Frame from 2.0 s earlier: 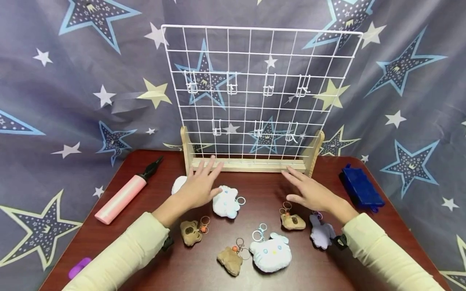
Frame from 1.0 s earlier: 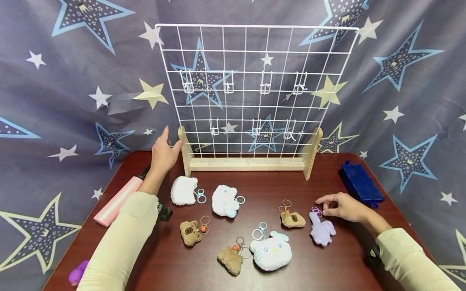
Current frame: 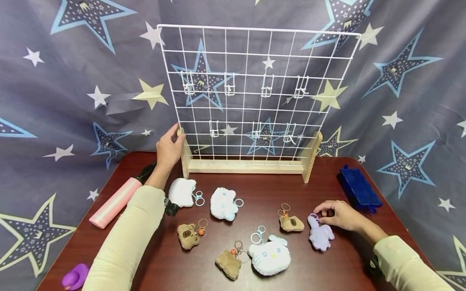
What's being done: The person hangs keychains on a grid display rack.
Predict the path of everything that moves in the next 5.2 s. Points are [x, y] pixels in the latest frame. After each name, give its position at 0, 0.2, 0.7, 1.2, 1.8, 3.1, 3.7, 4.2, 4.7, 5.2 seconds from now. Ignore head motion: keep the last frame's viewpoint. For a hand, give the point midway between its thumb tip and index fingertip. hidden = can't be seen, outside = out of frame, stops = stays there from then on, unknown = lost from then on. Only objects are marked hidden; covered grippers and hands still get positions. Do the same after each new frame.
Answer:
purple plush keychain: [320, 234] [320, 235] [320, 234] [320, 234] [317, 225] [310, 149] [301, 124] [297, 123] stops
right hand: [311, 218] [310, 217] [312, 216] [312, 215] [313, 202] [313, 125] [305, 98] [302, 96] [303, 100] [302, 117]

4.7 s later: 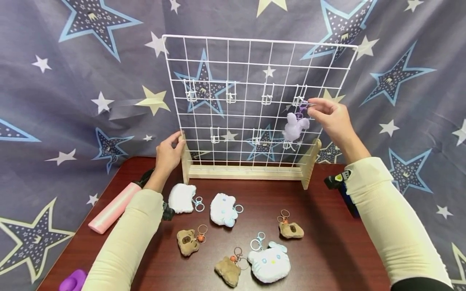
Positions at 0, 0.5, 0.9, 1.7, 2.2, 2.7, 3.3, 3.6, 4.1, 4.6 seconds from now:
right hand: [302, 107] [301, 124] [303, 141] [292, 175] [285, 195] [282, 207] [281, 210] stops

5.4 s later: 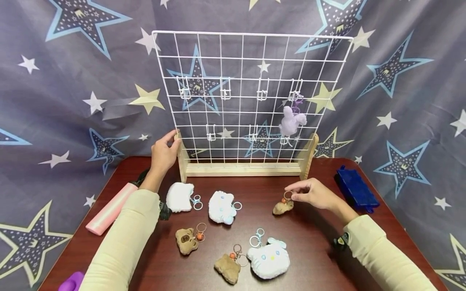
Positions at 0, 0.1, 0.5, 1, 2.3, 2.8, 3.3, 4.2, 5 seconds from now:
brown capybara plush keychain: [282, 207] [281, 203] [280, 190] [274, 171] [262, 130] [263, 121] [264, 119] [259, 117] [259, 117]
right hand: [284, 194] [284, 191] [282, 176] [276, 154] [263, 106] [263, 96] [262, 97] [266, 117] [260, 158]

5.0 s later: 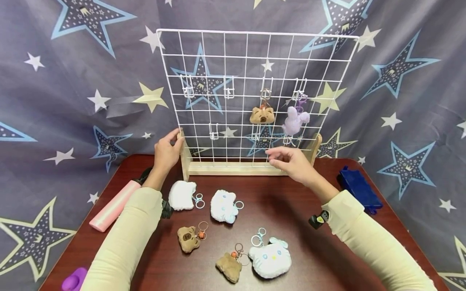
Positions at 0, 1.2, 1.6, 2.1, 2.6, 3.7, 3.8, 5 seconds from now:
white Hello Kitty plush keychain: [270, 259] [270, 259] [270, 259] [270, 259] [270, 258] [267, 247] [266, 244] [258, 179]
right hand: [263, 157] [251, 216] [248, 228] [250, 237] [253, 237] [258, 213] [258, 210] [257, 158]

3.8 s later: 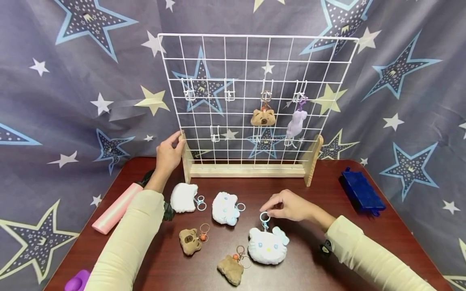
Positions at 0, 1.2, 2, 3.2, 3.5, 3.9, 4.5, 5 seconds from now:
white Hello Kitty plush keychain: [267, 246] [259, 181] [243, 147] [227, 127] stops
right hand: [260, 212] [258, 159] [243, 121] [231, 99] [235, 106] [237, 123] [241, 145] [239, 167]

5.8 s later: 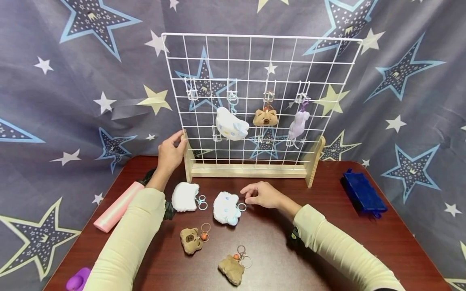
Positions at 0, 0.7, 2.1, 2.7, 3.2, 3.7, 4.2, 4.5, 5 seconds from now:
white Hello Kitty plush keychain: [226, 208] [226, 208] [226, 207] [246, 197] [235, 182] [227, 170] [208, 151] [199, 140] [191, 126]
right hand: [239, 197] [237, 206] [237, 196] [236, 181] [231, 164] [222, 146] [205, 124] [193, 112] [187, 98]

